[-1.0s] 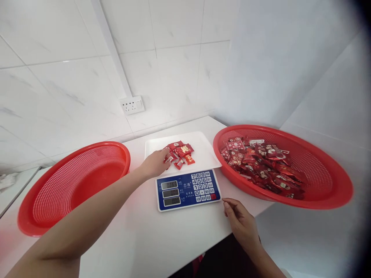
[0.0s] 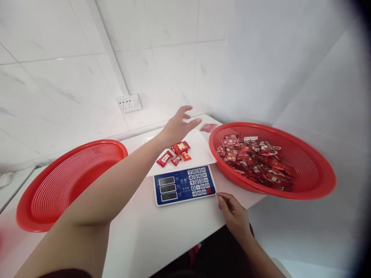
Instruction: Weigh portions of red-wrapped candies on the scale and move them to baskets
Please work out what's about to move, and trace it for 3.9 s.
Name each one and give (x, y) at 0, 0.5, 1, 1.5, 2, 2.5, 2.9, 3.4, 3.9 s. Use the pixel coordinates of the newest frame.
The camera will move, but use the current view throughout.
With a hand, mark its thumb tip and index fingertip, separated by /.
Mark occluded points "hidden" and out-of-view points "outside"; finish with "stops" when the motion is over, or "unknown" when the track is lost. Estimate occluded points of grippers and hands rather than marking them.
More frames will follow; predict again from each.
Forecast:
handful of red-wrapped candies: (172, 154) (172, 154) (172, 154) (172, 154) (172, 154) (172, 154) (178, 148) (171, 139) hidden
left hand: (197, 121)/(191, 110) (150, 163)/(150, 159) (163, 161)/(163, 157) (153, 146)/(154, 143) (153, 148)/(154, 144) (177, 151)/(173, 137) (191, 153)/(187, 144) (174, 135)/(174, 132) unknown

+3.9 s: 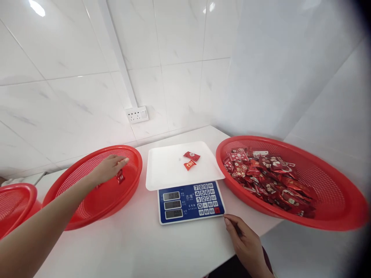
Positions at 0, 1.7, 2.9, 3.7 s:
right hand: (226, 221)/(223, 218) (271, 206)/(258, 187) (280, 199)/(270, 172) (206, 144)/(203, 146)

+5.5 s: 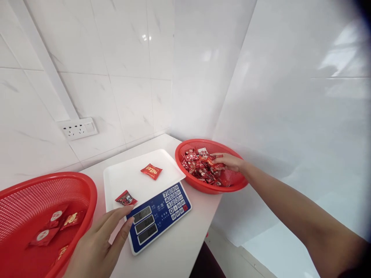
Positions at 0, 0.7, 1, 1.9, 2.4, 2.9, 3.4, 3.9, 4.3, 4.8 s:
dark red packet with white picture: hidden (135, 221) (129, 221) (105, 219) (164, 260) (185, 248) (184, 253) (193, 251) (199, 253) (190, 255)
dark red candy packet: hidden (151, 208) (148, 192) (140, 182) stops
small orange-red candy: hidden hidden hidden (119, 220) (132, 244) (146, 270) (119, 218) (132, 199) (143, 192) (144, 192)
left hand: (130, 220)/(131, 210) (136, 207)/(146, 196) (133, 208)/(138, 202) (115, 213)/(119, 205) (169, 274)/(163, 271) outside/(160, 269) (129, 221)/(128, 212) (132, 202)/(135, 196) (143, 195)/(146, 191) (182, 264)/(177, 246)

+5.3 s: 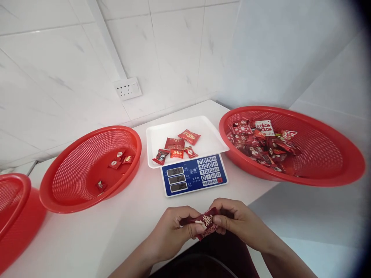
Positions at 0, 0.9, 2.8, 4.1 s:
red and black candy: (161, 156) (170, 144) stops
dark red packet with white picture: (206, 223) (214, 203) (189, 200) (200, 215)
small red and gold candy: hidden hidden (260, 132) (196, 142)
left hand: (206, 226)/(207, 230) (176, 155)/(175, 151) (192, 201)/(192, 199) (198, 209)/(196, 221)
right hand: (210, 216)/(212, 221) (221, 196)/(218, 202) (258, 131)/(258, 135) (205, 216)/(212, 226)

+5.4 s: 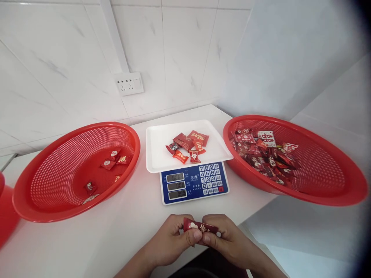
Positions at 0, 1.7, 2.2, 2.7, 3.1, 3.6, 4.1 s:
dark red packet with white picture: (202, 229) (203, 220) stops
small red and white candy: (194, 156) (194, 156) (194, 156) (194, 156) (195, 158) (239, 125) hidden
right hand: (198, 236)/(209, 254) (206, 223)/(210, 232) (205, 222)/(209, 231) (203, 221)/(209, 230) (202, 222)/(209, 231) stops

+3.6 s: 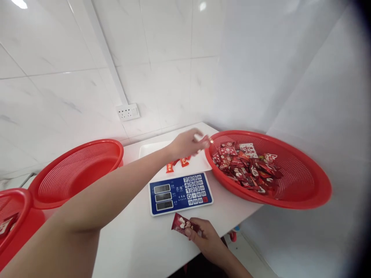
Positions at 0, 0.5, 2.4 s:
left hand: (205, 145)/(202, 137) (148, 167)/(146, 154) unknown

